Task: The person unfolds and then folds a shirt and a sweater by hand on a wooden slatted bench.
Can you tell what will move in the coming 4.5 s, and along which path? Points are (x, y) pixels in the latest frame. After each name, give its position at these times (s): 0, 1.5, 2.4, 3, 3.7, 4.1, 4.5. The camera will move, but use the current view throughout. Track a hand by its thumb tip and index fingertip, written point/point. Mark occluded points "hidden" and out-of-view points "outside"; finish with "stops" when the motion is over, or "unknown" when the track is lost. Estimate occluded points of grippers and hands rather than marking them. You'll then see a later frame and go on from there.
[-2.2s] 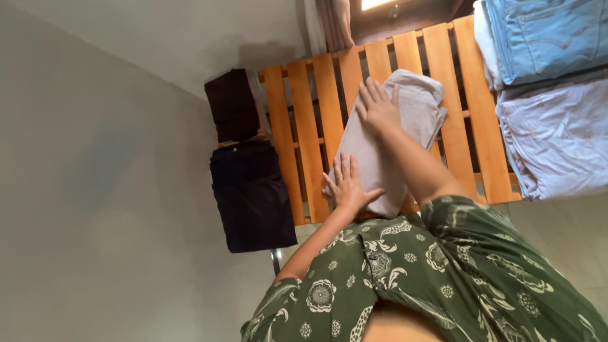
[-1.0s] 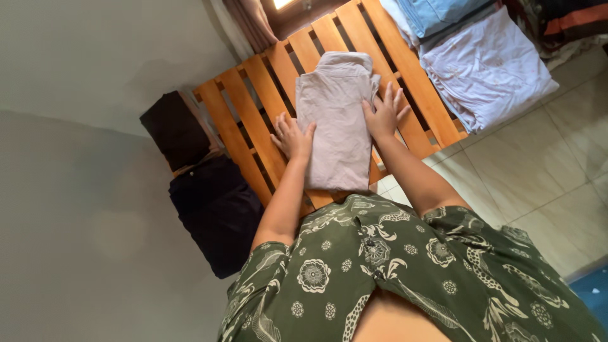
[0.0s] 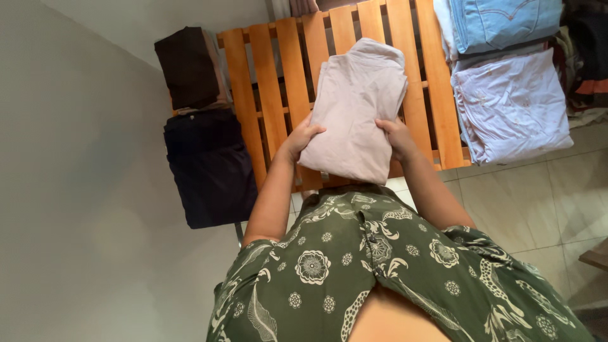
pale pink folded shirt: (356, 112) (302, 106) (458, 108) (522, 138) outside outside outside
left hand: (324, 128)/(326, 110) (238, 132)/(242, 103) (419, 140)/(423, 101) (480, 162)/(501, 116) outside outside outside
right hand: (378, 121)/(374, 111) (294, 112)/(295, 96) (515, 128)/(519, 83) (582, 173)/(591, 137) outside outside outside

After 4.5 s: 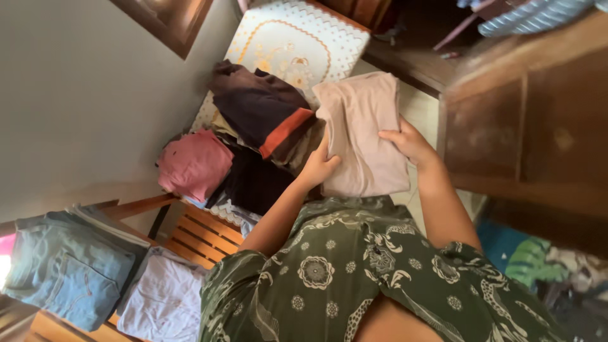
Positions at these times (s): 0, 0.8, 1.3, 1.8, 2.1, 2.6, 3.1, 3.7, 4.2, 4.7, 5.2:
pale pink folded shirt: (363, 135) (360, 95) (356, 85) (356, 85) (356, 85) (356, 85) (356, 85) (356, 85) hidden hidden hidden
navy and brown sweater with orange stripe: (263, 109) (263, 109) (263, 109) (317, 138) (301, 148) (292, 214) (290, 246) (264, 294) outside outside outside
left hand: (337, 159)/(327, 124) (367, 143)/(336, 136) (357, 186)/(335, 194) (353, 204)/(346, 204) (336, 194)/(336, 189) (268, 181)/(274, 167) (255, 211)/(258, 196) (236, 324)/(229, 310) outside outside outside
right hand: (381, 134)/(379, 112) (391, 87)/(387, 76) (369, 152)/(364, 150) (351, 160)/(355, 156) (315, 142)/(317, 147) (360, 197)/(353, 200) (293, 216)/(279, 205) (226, 259)/(209, 272) (113, 305)/(103, 315) outside outside

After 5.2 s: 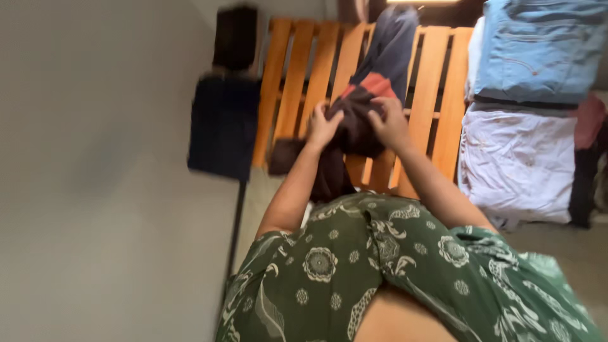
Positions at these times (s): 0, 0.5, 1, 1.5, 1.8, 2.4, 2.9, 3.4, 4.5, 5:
navy and brown sweater with orange stripe: (359, 109) (345, 125) (358, 136) (369, 157) (366, 160) (365, 153) (361, 145) (364, 143) (358, 146) (359, 146)
left hand: (342, 117)/(330, 107) (370, 163)/(372, 146) (378, 166)/(377, 158) (367, 203)/(356, 200) (357, 161)/(345, 154) (353, 139)/(351, 131) (379, 160)/(381, 156) (381, 161)/(380, 157) (366, 156)/(366, 159) (367, 158)/(367, 160)
right hand: (372, 116)/(376, 106) (381, 135)/(387, 127) (396, 139)/(404, 131) (413, 142)/(428, 131) (419, 153)/(422, 146) (422, 156)/(426, 146) (405, 137)/(417, 132) (421, 131)/(423, 134) (374, 162)/(375, 158) (374, 162)/(378, 158)

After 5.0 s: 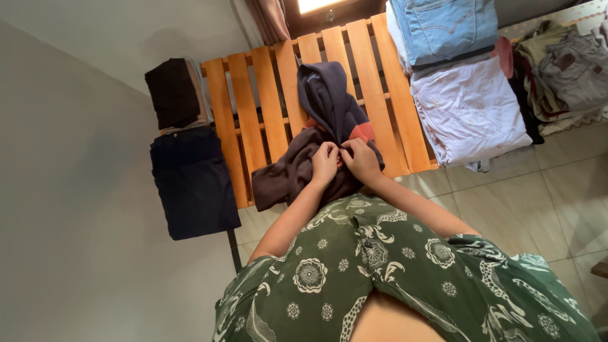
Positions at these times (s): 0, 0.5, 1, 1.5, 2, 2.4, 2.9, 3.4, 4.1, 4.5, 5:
left hand: (337, 148)/(338, 149) (336, 149)/(338, 146) (338, 148)/(339, 146) (334, 147)/(337, 144) (341, 122)/(346, 122) (356, 140)/(364, 129) (348, 146)/(344, 143) (343, 141)/(343, 142) (321, 138)/(323, 137) (342, 158)/(342, 150) (345, 156)/(346, 154)
right hand: (342, 150)/(345, 146) (343, 148)/(344, 149) (342, 152)/(346, 150) (341, 151)/(346, 149) (342, 145)/(353, 139) (360, 136)/(372, 132) (369, 131)/(370, 128) (368, 137)/(368, 132) (346, 159)/(348, 155) (350, 148)/(354, 150) (343, 154)/(351, 153)

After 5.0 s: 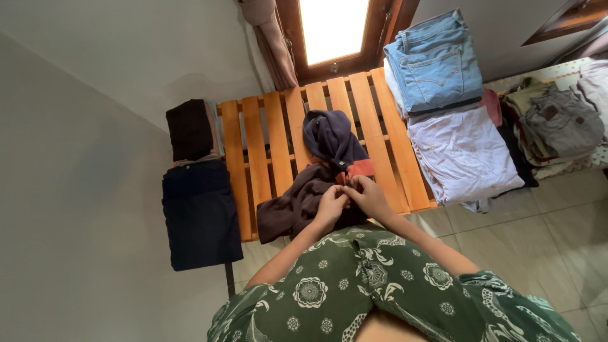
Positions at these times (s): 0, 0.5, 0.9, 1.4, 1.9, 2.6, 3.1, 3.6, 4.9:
navy and brown sweater with orange stripe: (324, 176) (326, 175) (325, 174) (325, 174) (327, 176) (326, 175) (327, 174) (330, 173) (362, 192)
left hand: (348, 193)/(349, 191) (342, 191)/(345, 191) (339, 192)/(340, 190) (340, 194)/(343, 192) (339, 192)/(343, 194) (351, 170)/(355, 170) (355, 181)/(357, 158) (334, 199)/(328, 198) (375, 211)/(374, 208)
right hand: (346, 189)/(354, 189) (346, 192)/(347, 187) (345, 194)/(347, 190) (347, 196)/(350, 194) (346, 196)/(349, 193) (351, 189)/(360, 183) (369, 179)/(365, 177) (356, 190)/(364, 180) (411, 219)/(417, 216)

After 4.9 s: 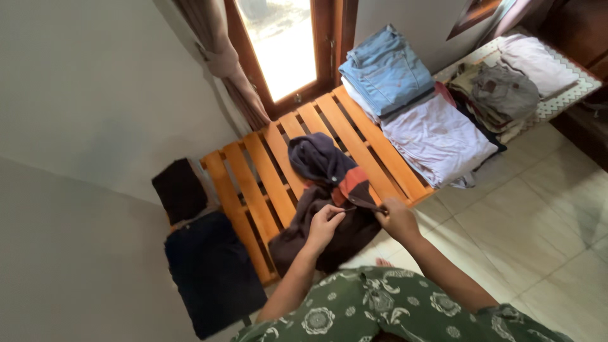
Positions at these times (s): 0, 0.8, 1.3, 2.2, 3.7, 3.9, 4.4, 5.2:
navy and brown sweater with orange stripe: (325, 199) (333, 193) (329, 190) (323, 187) stops
left hand: (341, 214)/(340, 212) (378, 211)/(377, 205) (375, 215)/(370, 210) (353, 211)/(353, 212) (358, 216)/(359, 211) stops
right hand: (375, 212)/(380, 208) (388, 214)/(391, 213) (381, 215)/(380, 213) (359, 215)/(365, 209) (365, 219)/(367, 209) (364, 218)/(367, 209) (360, 216)/(363, 208) (366, 212)/(366, 210)

